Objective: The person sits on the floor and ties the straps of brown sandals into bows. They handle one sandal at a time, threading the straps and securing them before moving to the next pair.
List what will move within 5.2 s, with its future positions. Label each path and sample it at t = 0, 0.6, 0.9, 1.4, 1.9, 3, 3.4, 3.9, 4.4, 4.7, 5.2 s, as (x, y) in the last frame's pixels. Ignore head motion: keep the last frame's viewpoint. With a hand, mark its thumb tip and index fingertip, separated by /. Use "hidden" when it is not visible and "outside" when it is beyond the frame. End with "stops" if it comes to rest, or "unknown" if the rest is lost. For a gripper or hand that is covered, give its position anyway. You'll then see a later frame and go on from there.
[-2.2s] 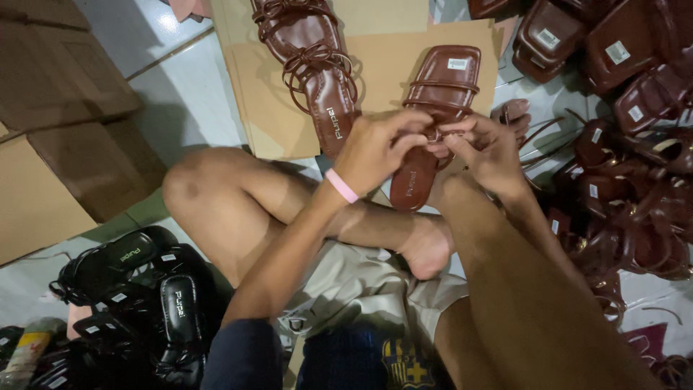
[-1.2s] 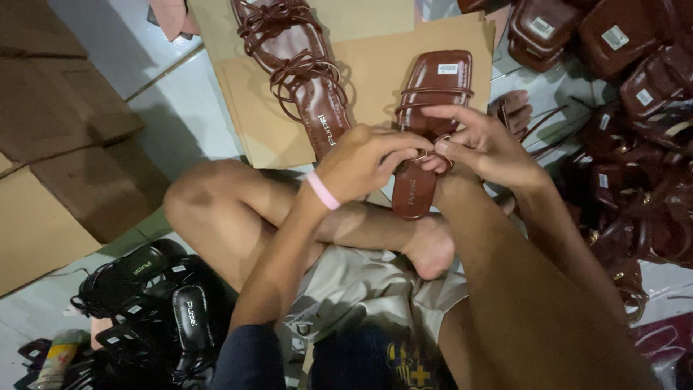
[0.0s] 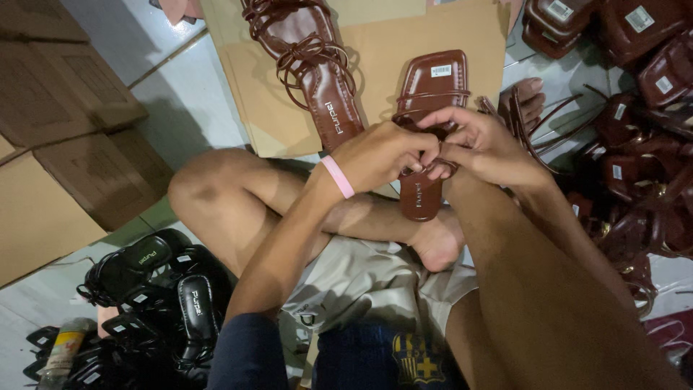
brown strappy sandal: (428, 134) (422, 138) (422, 135) (423, 134) (414, 125) (405, 99) (403, 98) (402, 99) (404, 101) (403, 100) (397, 107)
left hand: (402, 164)/(424, 160) (422, 163)/(428, 153) (423, 160)/(425, 138) (436, 172)/(435, 144) (431, 159)/(436, 133) (424, 154)/(425, 121) (425, 156)/(422, 129) (416, 157)/(422, 138) (420, 148)/(418, 122) (417, 156)/(418, 126) (420, 156)/(424, 136)
right hand: (434, 152)/(420, 127) (453, 169)/(455, 154) (447, 167)/(448, 152) (446, 165)/(446, 154) (439, 157)/(444, 139) (434, 141)/(436, 120) (439, 139)/(434, 126) (443, 146)/(440, 124) (436, 137)/(437, 128) (432, 141)/(436, 129) (435, 144)/(433, 133)

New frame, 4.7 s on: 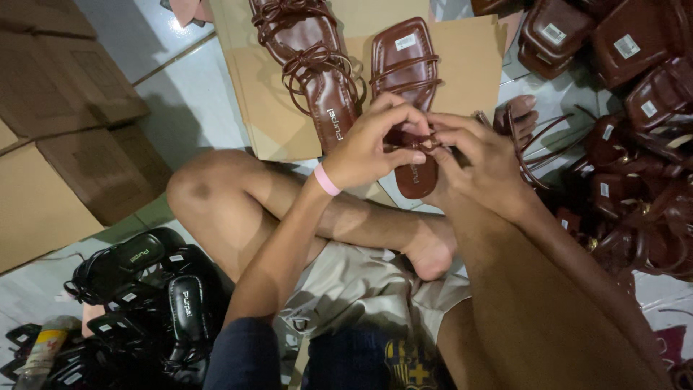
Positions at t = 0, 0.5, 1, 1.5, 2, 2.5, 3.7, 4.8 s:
left hand: (420, 162)/(423, 133) (424, 162)/(429, 143) (417, 171)/(432, 149) (403, 169)/(427, 129) (415, 165)/(423, 139) (413, 170)/(419, 130) (405, 159)/(420, 154) (411, 160)/(423, 154)
right hand: (435, 149)/(439, 137) (437, 152)/(436, 141) (440, 149)/(440, 134) (437, 163)/(429, 144) (436, 153)/(436, 144) (437, 155)/(427, 148) (437, 150)/(436, 139) (439, 145)/(441, 137)

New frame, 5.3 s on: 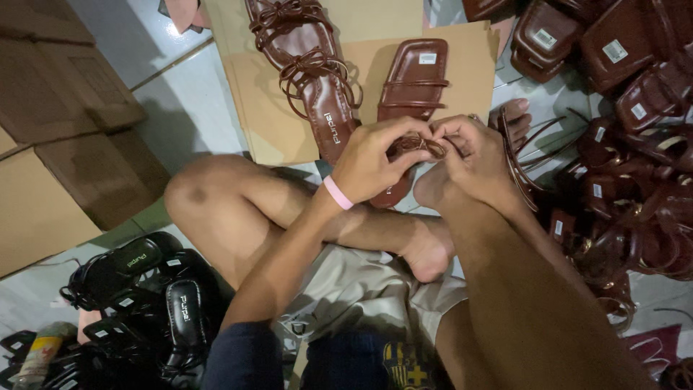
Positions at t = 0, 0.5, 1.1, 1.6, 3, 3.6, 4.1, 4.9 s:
brown strappy sandal: (404, 122) (405, 122) (407, 124) (409, 126) (410, 125) (416, 109) stops
left hand: (430, 157)/(429, 131) (425, 152)/(438, 138) (428, 158)/(434, 142) (426, 154)/(427, 121) (412, 160)/(405, 133) (421, 145)/(411, 128) (410, 143)/(402, 130) (397, 149)/(397, 144)
right hand: (443, 144)/(439, 136) (440, 139)/(435, 134) (436, 140)/(434, 139) (439, 146)/(430, 130) (436, 143)/(428, 125) (439, 127)/(448, 103) (430, 149)/(428, 121) (413, 139)/(416, 120)

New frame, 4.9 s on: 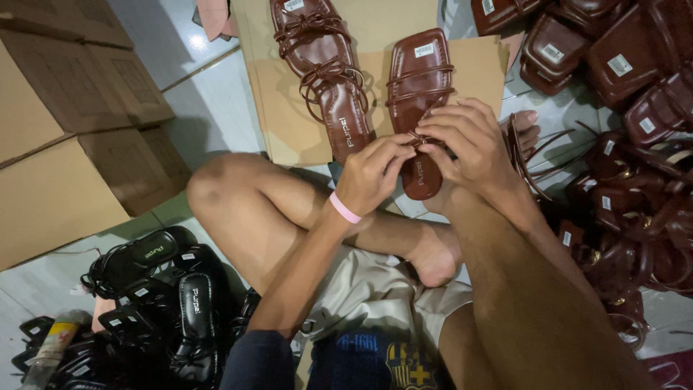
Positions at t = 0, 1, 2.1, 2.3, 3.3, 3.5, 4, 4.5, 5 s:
brown strappy sandal: (421, 114) (423, 113) (417, 112) (414, 115) (416, 114) (420, 113) (420, 115) (430, 115) (437, 113)
left hand: (405, 154)/(405, 150) (415, 133)/(416, 133) (417, 135)/(414, 141) (415, 136)/(410, 139) (416, 133)/(409, 144) (419, 134)/(414, 142) (414, 159)/(398, 97) (430, 145)/(430, 122) (424, 143)/(428, 132)
right hand: (421, 145)/(423, 127) (421, 143)/(427, 133) (419, 152)/(430, 143) (420, 155)/(430, 145) (420, 152)/(427, 144) (422, 154)/(429, 146) (432, 151)/(443, 136) (444, 146)/(440, 142) (454, 143)/(453, 150)

